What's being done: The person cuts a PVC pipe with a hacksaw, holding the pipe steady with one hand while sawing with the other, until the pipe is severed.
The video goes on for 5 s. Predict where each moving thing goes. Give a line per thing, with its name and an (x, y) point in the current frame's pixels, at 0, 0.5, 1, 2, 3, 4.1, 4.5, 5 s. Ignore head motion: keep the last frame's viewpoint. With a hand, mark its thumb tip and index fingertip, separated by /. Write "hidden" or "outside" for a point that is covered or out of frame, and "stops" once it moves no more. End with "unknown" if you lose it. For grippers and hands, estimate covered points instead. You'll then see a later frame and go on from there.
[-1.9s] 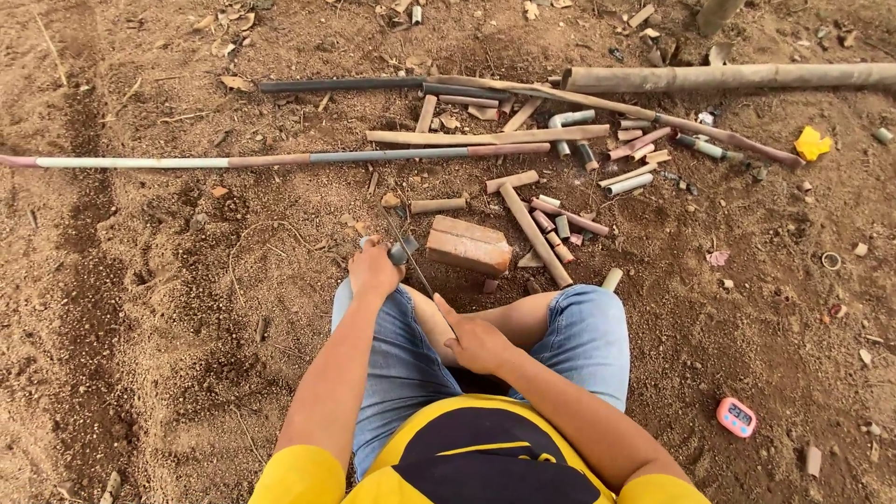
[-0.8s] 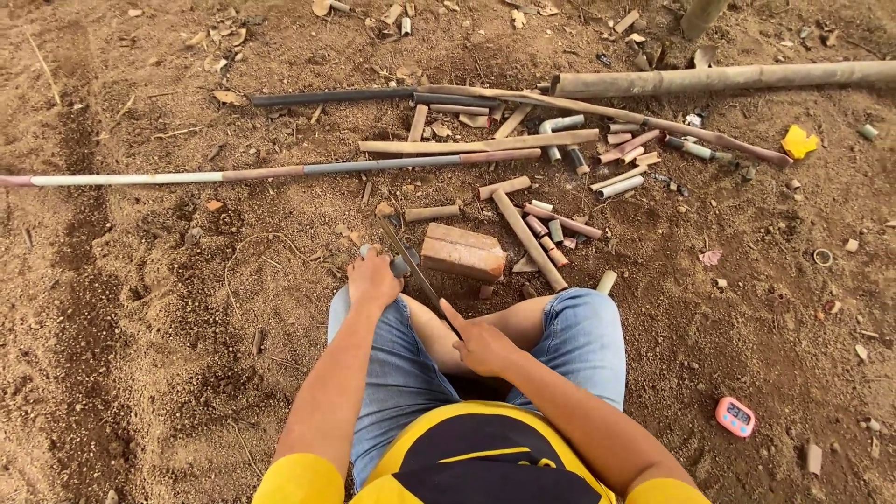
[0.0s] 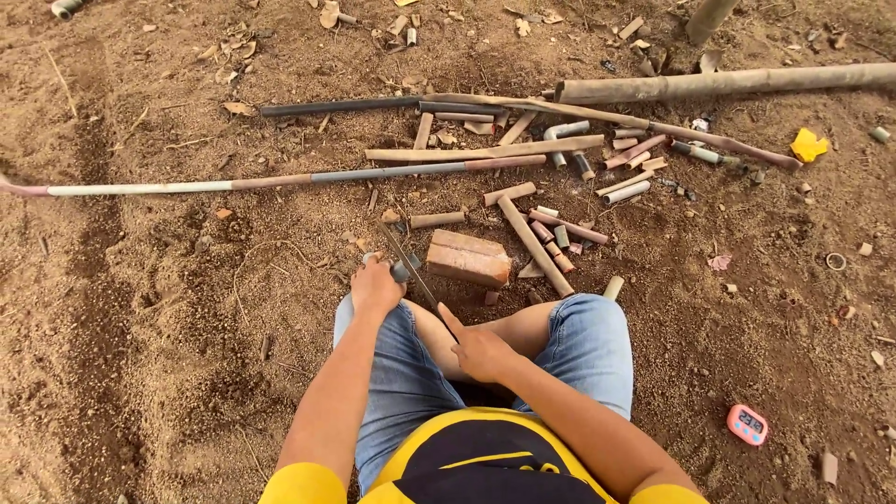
hacksaw with black handle: (423, 283) (427, 289) (435, 302) (424, 285) (435, 298) (439, 297) (421, 282) (433, 295)
right hand: (457, 346)/(443, 304) (466, 353)/(452, 312) (483, 373)/(470, 329) (465, 340)/(458, 307) (476, 356)/(470, 321) (479, 359)/(481, 330) (460, 339)/(460, 313) (469, 356)/(473, 332)

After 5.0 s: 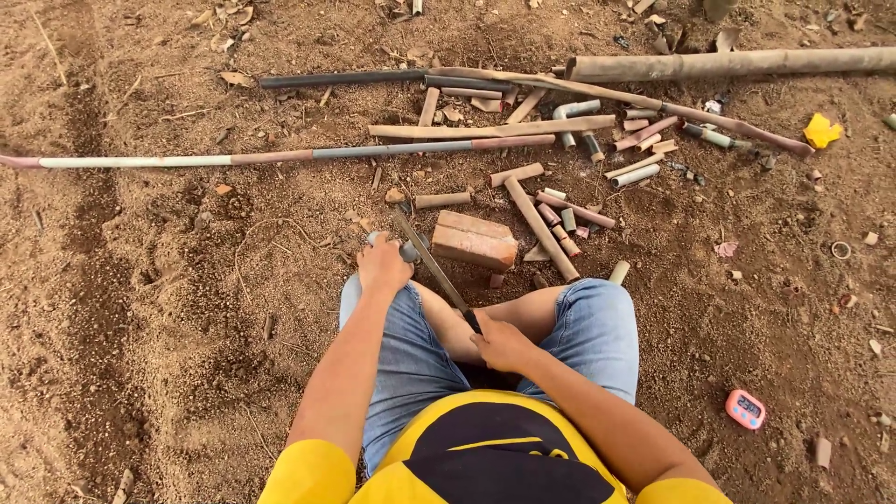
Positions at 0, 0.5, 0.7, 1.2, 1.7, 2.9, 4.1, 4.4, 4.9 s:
short gray PVC pipe: (409, 252) (407, 251) (408, 252) (409, 252) (409, 252) (410, 251) (396, 253) (390, 251) (400, 257)
left hand: (410, 264)/(397, 246) (407, 265)/(396, 247) (406, 266)/(396, 248) (408, 266)/(396, 248) (407, 265)/(396, 249) (404, 266)/(394, 249) (398, 269)/(382, 250) (392, 265)/(379, 245) (401, 272)/(387, 252)
right hand: (474, 335)/(477, 311) (480, 347)/(485, 323) (467, 323)/(469, 303) (482, 339)/(486, 317) (483, 340)/(486, 318) (472, 332)/(476, 312) (479, 331)/(467, 298) (482, 330)/(463, 297) (480, 340)/(463, 306)

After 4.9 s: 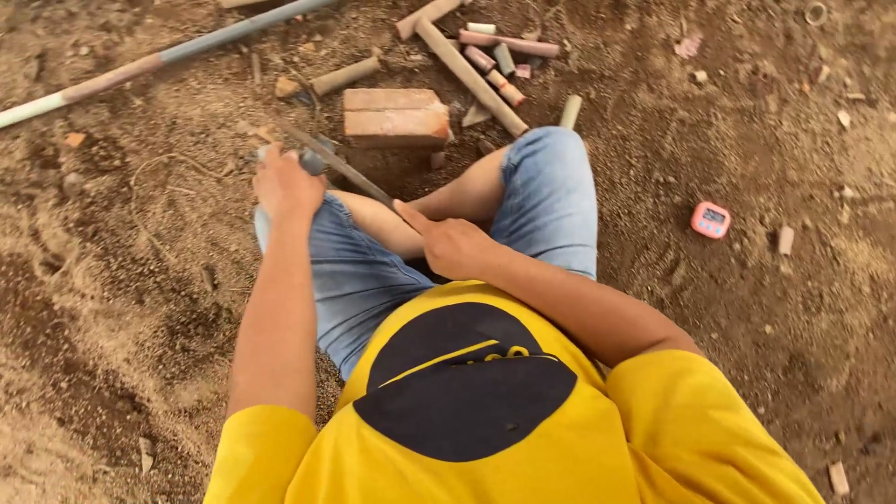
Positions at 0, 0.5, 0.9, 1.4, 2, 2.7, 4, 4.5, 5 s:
hacksaw with black handle: (353, 175) (347, 179) (322, 158) (344, 171) (349, 174) (331, 163) (340, 174) (359, 188) (359, 187)
right hand: (427, 239)/(400, 204) (419, 242)/(390, 203) (396, 222)/(367, 180) (416, 235)/(389, 197) (429, 241)/(400, 204) (412, 235)/(378, 196) (413, 237)/(382, 197) (436, 257)/(408, 214) (422, 248)/(399, 204)

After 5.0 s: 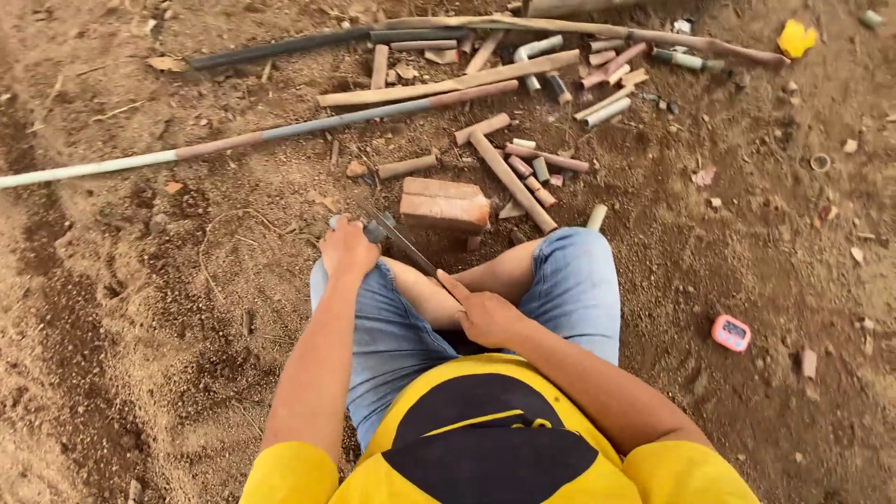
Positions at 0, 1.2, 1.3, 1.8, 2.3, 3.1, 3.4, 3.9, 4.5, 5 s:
hacksaw with black handle: (412, 252) (402, 248) (408, 253) (390, 237) (382, 226) (389, 227) (408, 243) (405, 240) (404, 240) (388, 225)
right hand: (458, 312)/(443, 271) (443, 316)/(433, 270) (454, 327)/(445, 277) (431, 312)/(422, 263) (426, 299)/(416, 249) (432, 303)/(423, 254) (461, 323)/(446, 269) (453, 321)/(442, 270) (450, 316)/(437, 263) (434, 299)/(421, 248)

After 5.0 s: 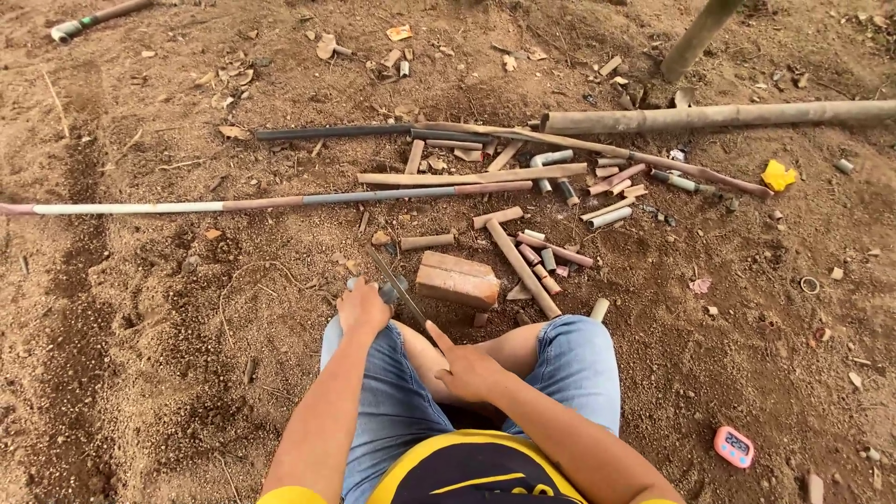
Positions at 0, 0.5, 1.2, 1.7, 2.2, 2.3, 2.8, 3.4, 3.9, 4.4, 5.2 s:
hacksaw with black handle: (406, 298) (404, 297) (395, 291) (399, 292) (412, 310) (403, 300) (412, 312) (412, 310) (420, 318) (410, 309) (418, 316)
right hand: (441, 374)/(434, 323) (441, 376)/(433, 324) (431, 368)/(422, 315) (434, 367)/(427, 316) (454, 390)/(442, 334) (439, 373)/(431, 322) (449, 389)/(441, 335) (448, 382)/(441, 332) (465, 399)/(453, 343) (449, 386)/(443, 336) (455, 392)/(448, 338)

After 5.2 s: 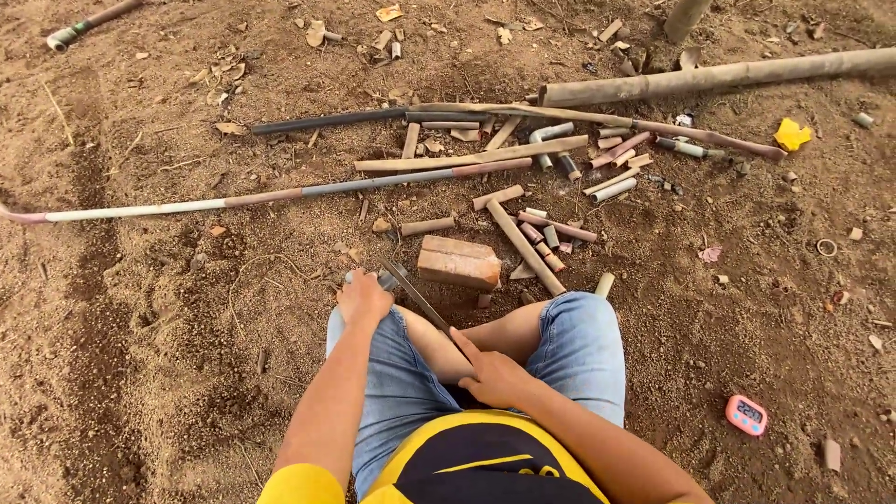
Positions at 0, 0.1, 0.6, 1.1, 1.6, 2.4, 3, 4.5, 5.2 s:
hacksaw with black handle: (426, 307) (418, 298) (422, 307) (419, 303) (408, 293) (424, 309) (429, 310) (425, 303) (417, 294)
left hand: (380, 287)/(375, 282) (381, 288)/(375, 283) (385, 297)/(378, 295) (387, 297)/(379, 295) (388, 293)/(378, 286) (394, 295)/(379, 284) (394, 301)/(382, 286) stops
right hand: (464, 382)/(457, 328) (455, 371)/(447, 320) (463, 384)/(452, 330) (455, 381)/(450, 325) (439, 375)/(433, 319) (461, 392)/(457, 334) (465, 390)/(461, 334) (462, 388)/(455, 333) (448, 370)/(444, 315)

